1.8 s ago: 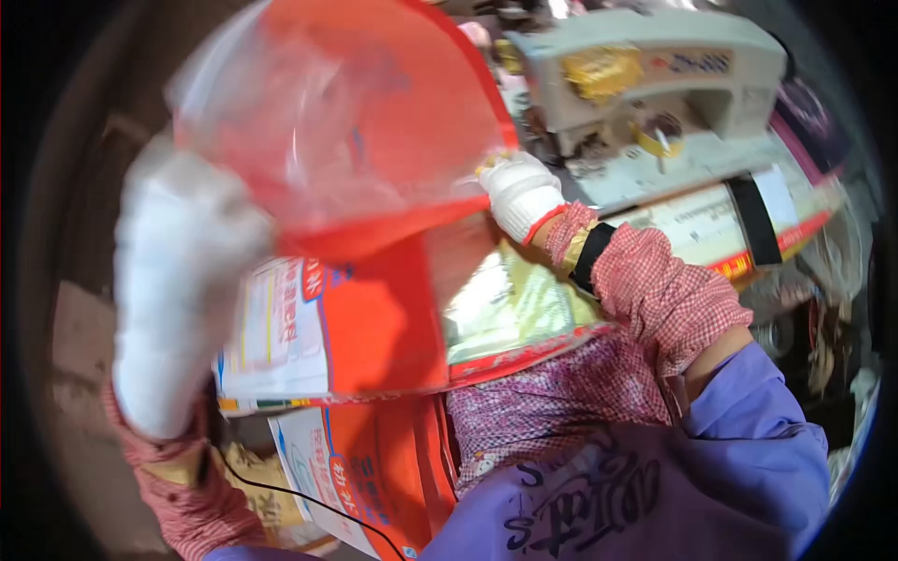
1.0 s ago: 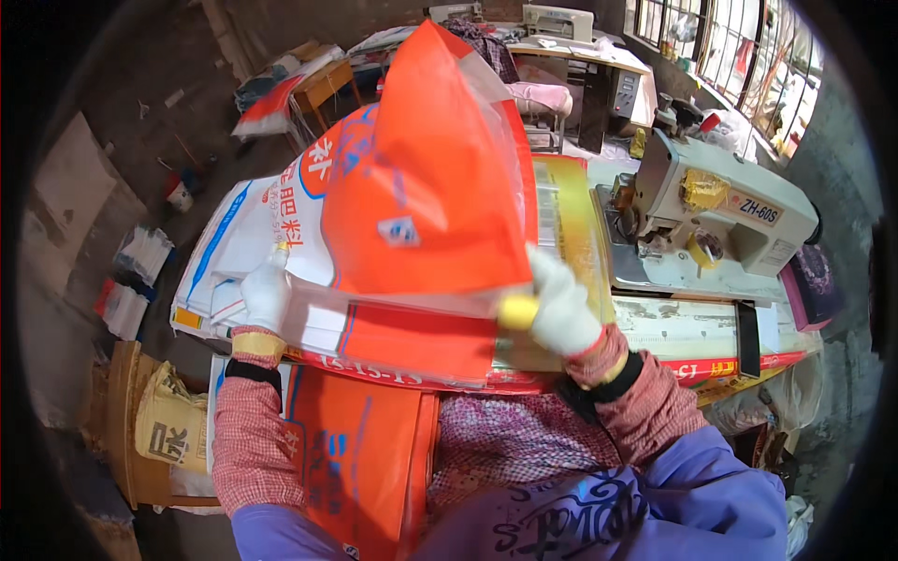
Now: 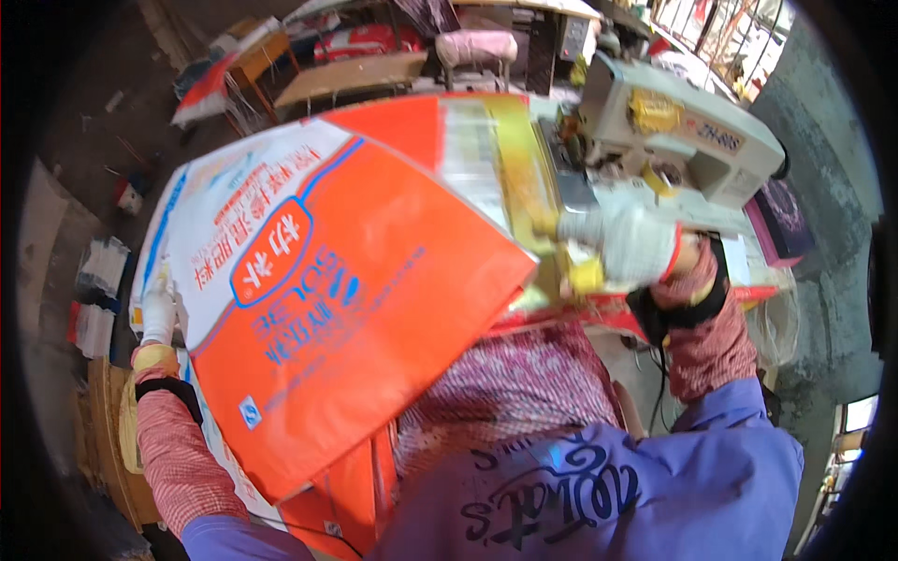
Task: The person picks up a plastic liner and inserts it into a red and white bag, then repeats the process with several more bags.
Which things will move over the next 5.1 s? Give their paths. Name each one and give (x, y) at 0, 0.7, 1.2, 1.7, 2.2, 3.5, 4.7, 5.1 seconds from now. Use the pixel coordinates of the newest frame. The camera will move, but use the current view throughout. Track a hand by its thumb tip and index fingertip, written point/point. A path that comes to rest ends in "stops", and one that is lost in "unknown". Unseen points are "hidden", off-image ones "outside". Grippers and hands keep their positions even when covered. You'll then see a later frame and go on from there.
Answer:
red and white bag with plastic liner: (323, 288) (298, 354) (180, 436) (280, 426) (317, 450) stops
red and white bag with plastic liner: (393, 129) (393, 129) (393, 129) (393, 129) (393, 129) (330, 220) (327, 214) (329, 250)
left hand: (170, 283)/(176, 287) (293, 425)/(302, 415) (239, 549)/(228, 533) (364, 509)/(375, 525) (380, 340)/(367, 345) (444, 267)/(431, 248) (299, 144)/(326, 140) (404, 159)/(408, 164)
right hand: (576, 283)/(560, 232) (507, 295)/(485, 254) (303, 339)/(304, 327) (386, 321)/(388, 314) (405, 332)/(402, 321) (453, 237)/(464, 239) (477, 229)/(487, 225) (424, 200)/(444, 196)

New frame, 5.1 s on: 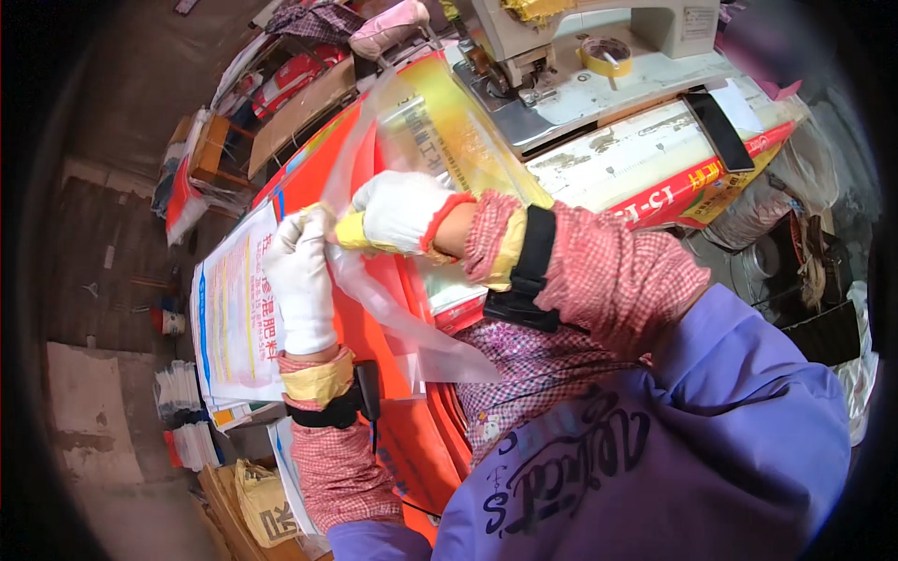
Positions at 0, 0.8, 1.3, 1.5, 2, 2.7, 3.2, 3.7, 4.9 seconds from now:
red and white bag with plastic liner: (330, 302) (319, 281) (332, 332) (339, 336) (283, 292) (331, 280) (321, 312) (450, 306) (406, 244)
left hand: (313, 213)/(323, 212) (368, 332)/(367, 336) (355, 149)/(352, 95) (365, 167)/(372, 161) outside (305, 5)/(289, 17) (269, 26)/(265, 24) (460, 98)/(463, 93) (542, 104)/(537, 96)
right hand: (346, 239)/(369, 218) (348, 192)/(344, 185) (316, 207)/(309, 193) (328, 253)/(320, 246) (413, 409)/(390, 403) (475, 197)/(469, 155) (434, 252)/(437, 240) (641, 266)/(625, 257) (510, 139)/(502, 135)

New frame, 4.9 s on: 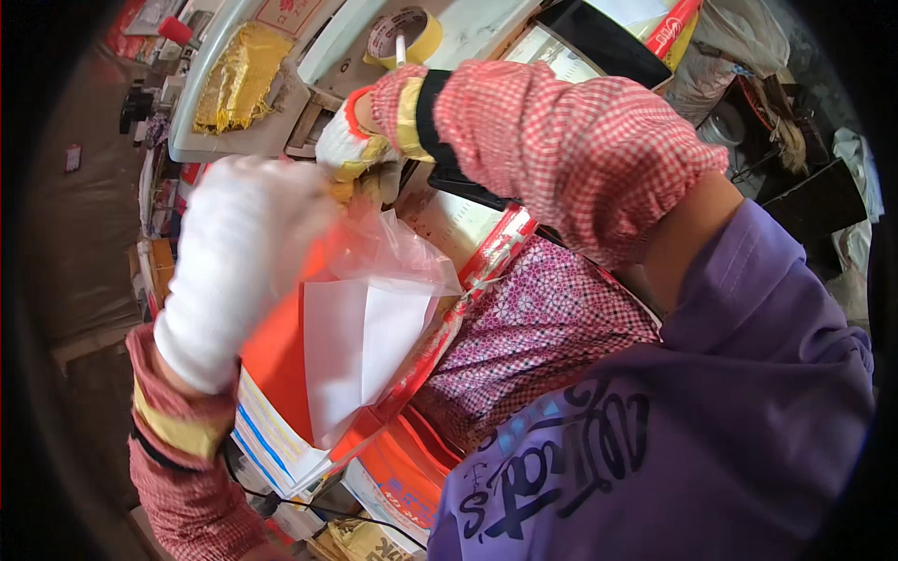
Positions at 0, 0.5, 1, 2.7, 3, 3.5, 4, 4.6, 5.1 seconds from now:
red and white bag with plastic liner: (344, 316) (278, 302) (314, 319) (285, 309) (244, 263) (259, 302) (200, 284) (151, 384) (241, 370)
left hand: (320, 217)/(313, 203) (353, 500)/(291, 475) (503, 487)/(492, 485) (504, 457)/(491, 462) (422, 397)/(403, 376) (487, 392)/(463, 392) (278, 224)/(276, 227) unknown
right hand: (355, 202)/(353, 191) (353, 183)/(345, 177) (395, 343)/(384, 332) (279, 266)/(296, 266) (327, 216)/(340, 222) (357, 214)/(366, 212) (311, 265)/(293, 220) (246, 360)/(242, 352) (258, 382)/(193, 334)

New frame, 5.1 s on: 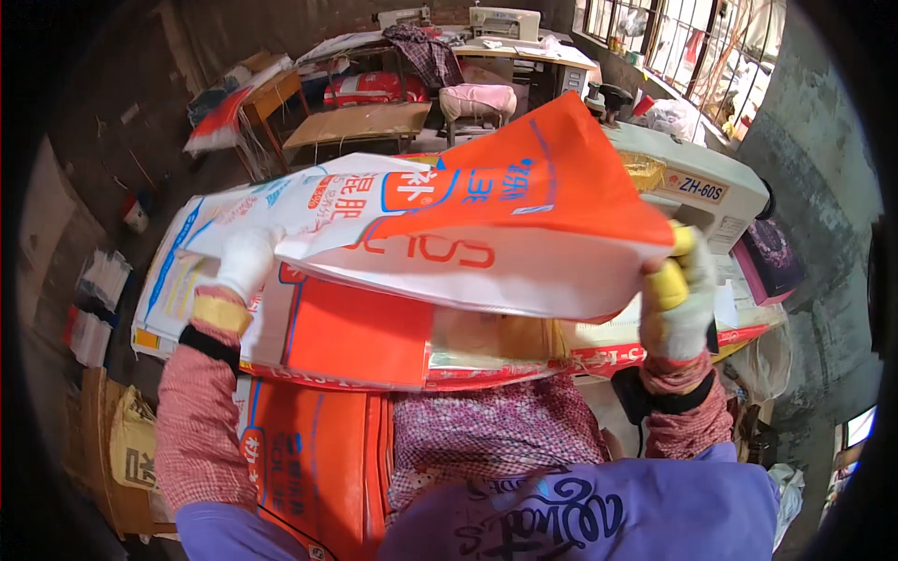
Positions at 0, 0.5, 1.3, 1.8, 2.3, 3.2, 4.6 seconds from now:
red and white bag with plastic liner: (442, 224) (347, 301) (272, 395) (270, 492) (277, 504) stops
red and white bag with plastic liner: (337, 330) (337, 330) (337, 330) (337, 330) (337, 330) (343, 271) (333, 346)
left hand: (274, 238)/(278, 232) (193, 316)/(196, 310) (241, 456)/(232, 436) outside (323, 445)/(316, 452) (445, 358)/(441, 346) (453, 208)/(468, 200)
right hand: (636, 267)/(646, 222) (479, 483)/(441, 466) (464, 316)/(451, 282) (356, 407)/(372, 405) (393, 407)/(394, 400) (450, 307)/(460, 318) (356, 280)/(356, 253)

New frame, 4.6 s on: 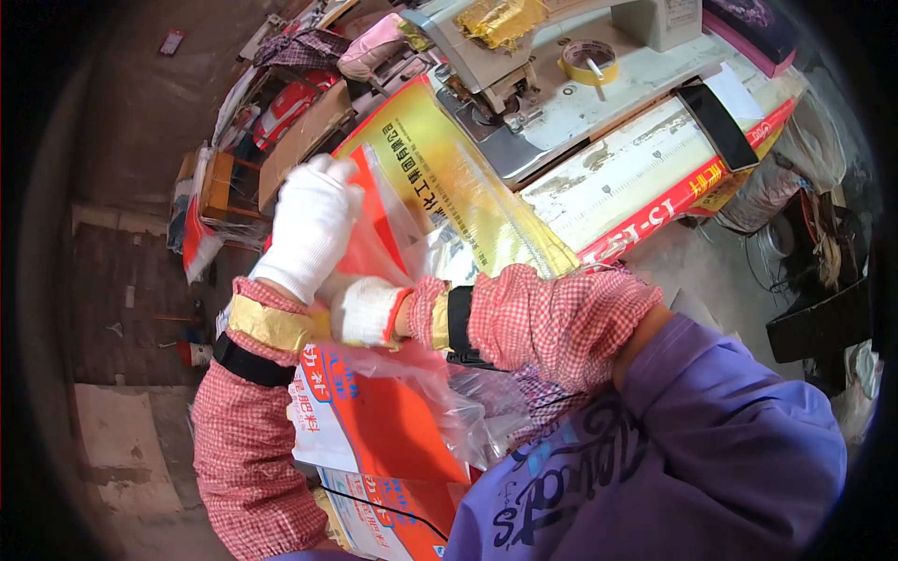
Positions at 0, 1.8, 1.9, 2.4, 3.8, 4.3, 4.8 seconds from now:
red and white bag with plastic liner: (365, 379) (369, 364) (396, 383) (465, 323) (378, 199) (376, 233) (375, 249)
left hand: (351, 214)/(356, 197) (334, 79)/(329, 76) (374, 85)/(369, 85) (447, 121)/(451, 115) (543, 320)/(518, 273) (566, 434)/(564, 425) (591, 460)/(573, 438)
right hand: (325, 336)/(318, 306) (468, 299)/(475, 283) (485, 307)/(498, 290) (636, 279)/(626, 261) (519, 168)/(514, 162) (484, 212)/(486, 209) (488, 180)/(494, 180)

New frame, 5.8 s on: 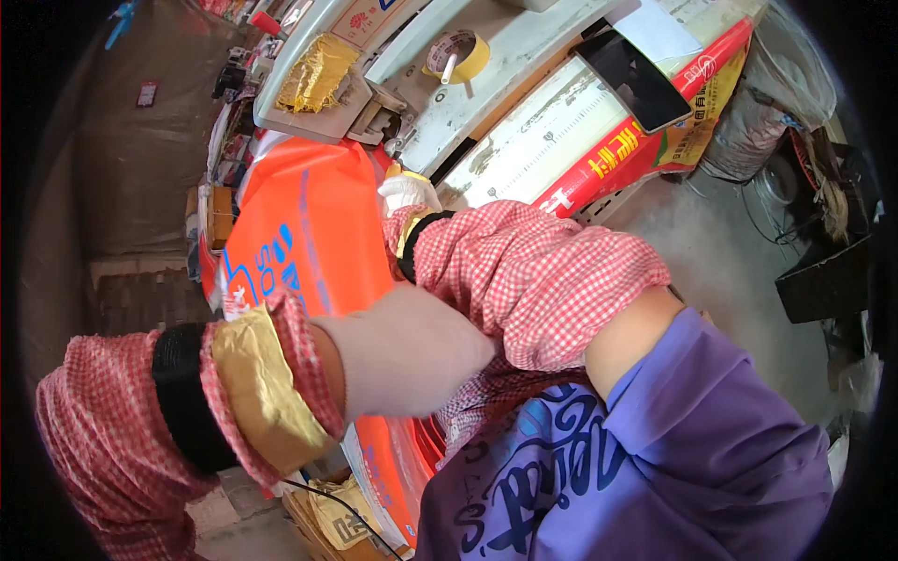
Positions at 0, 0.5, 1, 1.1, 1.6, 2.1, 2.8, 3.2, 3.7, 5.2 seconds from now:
red and white bag with plastic liner: (309, 231) (252, 193) (186, 257) (186, 283) (245, 309) (293, 390) (299, 454) (325, 498) (380, 467) (363, 464)
red and white bag with plastic liner: hidden (314, 362) (314, 362) (314, 362) (314, 362) (314, 362) (314, 362) (314, 362) (314, 362) (254, 370)
left hand: (438, 377)/(442, 367) (379, 210)/(384, 209) (137, 321)/(132, 327) (133, 329)/(117, 308) (283, 369)/(275, 351) (303, 432)/(293, 423) (358, 499)/(366, 490) (413, 545)/(428, 533) (492, 499)/(494, 510) (253, 378)/(252, 373)
right hand: (366, 218)/(374, 214) (385, 184)/(400, 182) (337, 210)/(334, 205) (299, 268)/(294, 265) (367, 259)/(359, 246) (290, 319)/(288, 298) (382, 302)/(352, 295) (341, 400)/(350, 387) (423, 356)/(422, 344) (233, 351)/(223, 342)

